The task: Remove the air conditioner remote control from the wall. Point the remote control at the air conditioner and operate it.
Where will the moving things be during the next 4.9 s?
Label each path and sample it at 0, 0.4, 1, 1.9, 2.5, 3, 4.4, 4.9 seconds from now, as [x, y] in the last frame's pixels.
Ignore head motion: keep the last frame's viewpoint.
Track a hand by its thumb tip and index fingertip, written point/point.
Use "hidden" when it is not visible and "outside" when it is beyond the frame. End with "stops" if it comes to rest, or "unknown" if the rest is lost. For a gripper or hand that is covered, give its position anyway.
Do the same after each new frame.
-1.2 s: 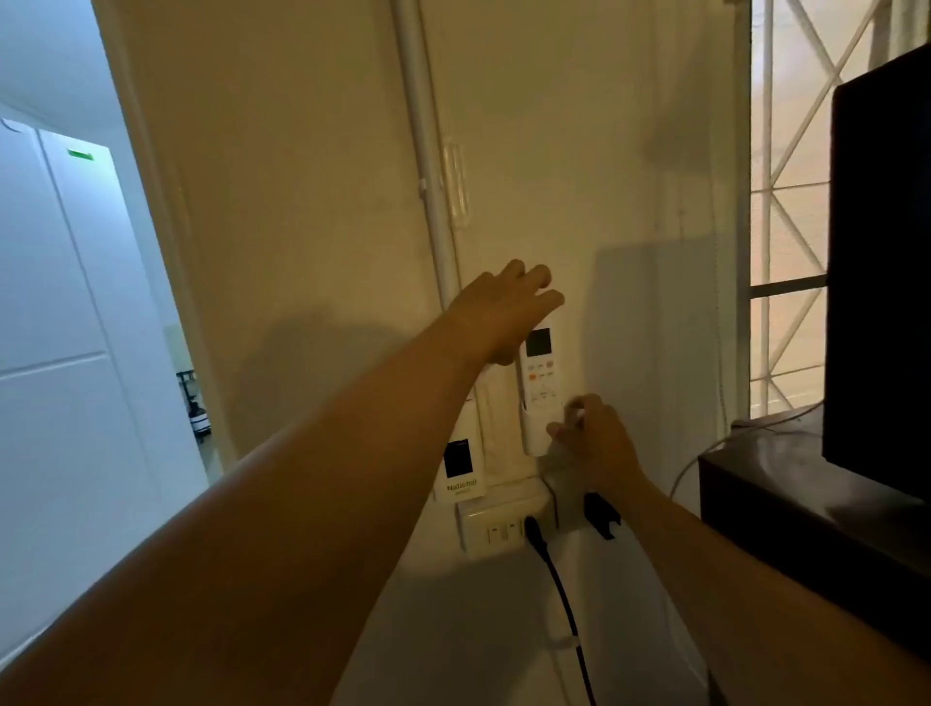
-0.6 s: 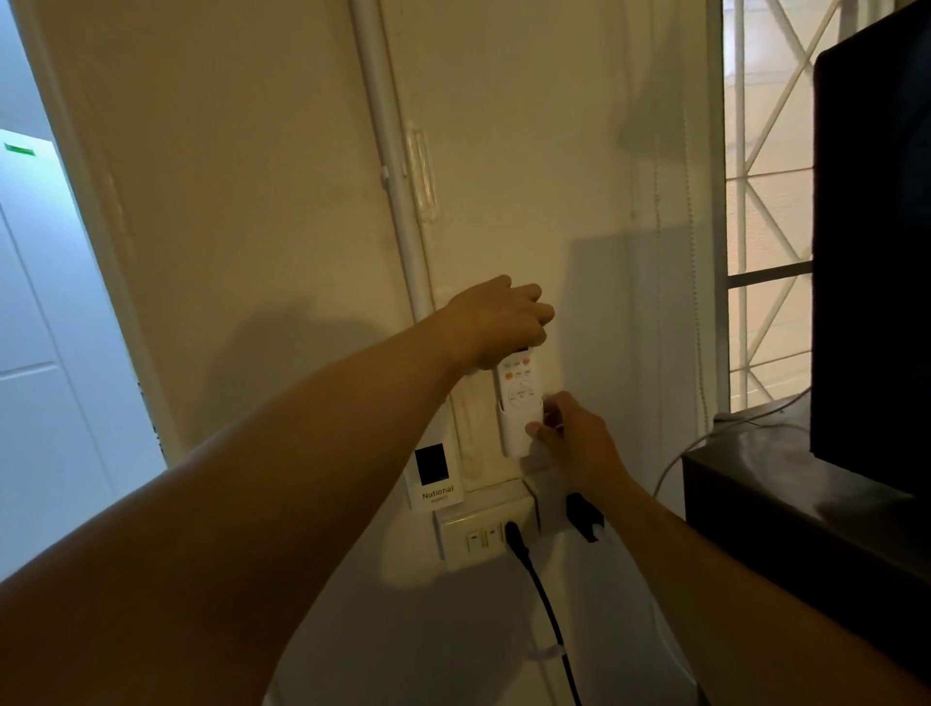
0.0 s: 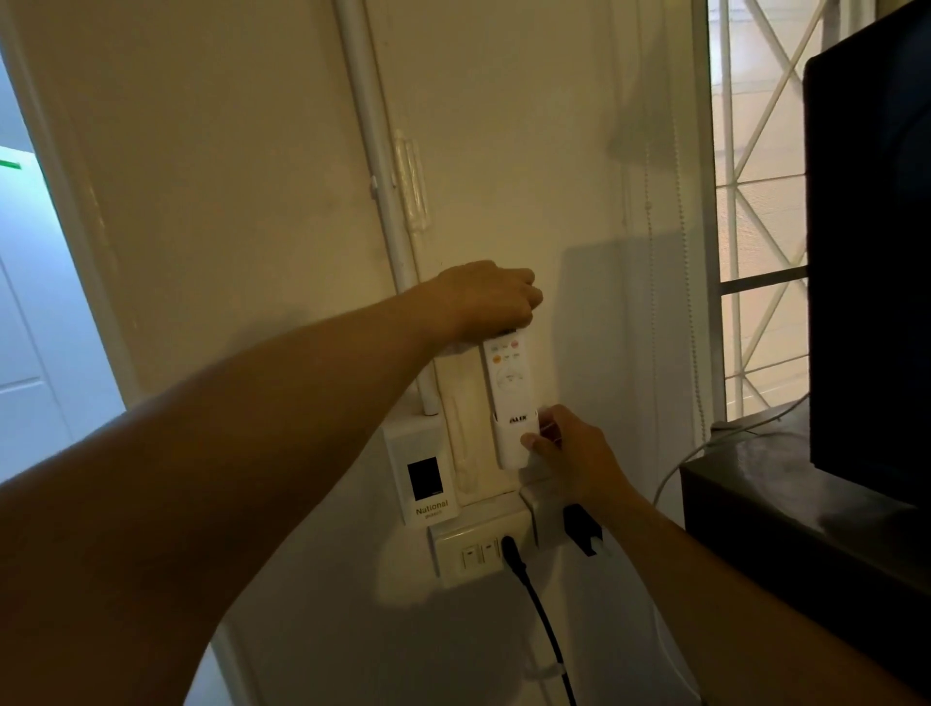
white air conditioner remote control: [508, 367] [476, 297] [443, 288] hidden hidden hidden hidden hidden
left hand: [494, 328]/[507, 317] [435, 258]/[459, 243] [361, 204]/[420, 111] unknown
right hand: [525, 433]/[534, 420] [529, 372]/[525, 354] [413, 386]/[416, 303] unknown

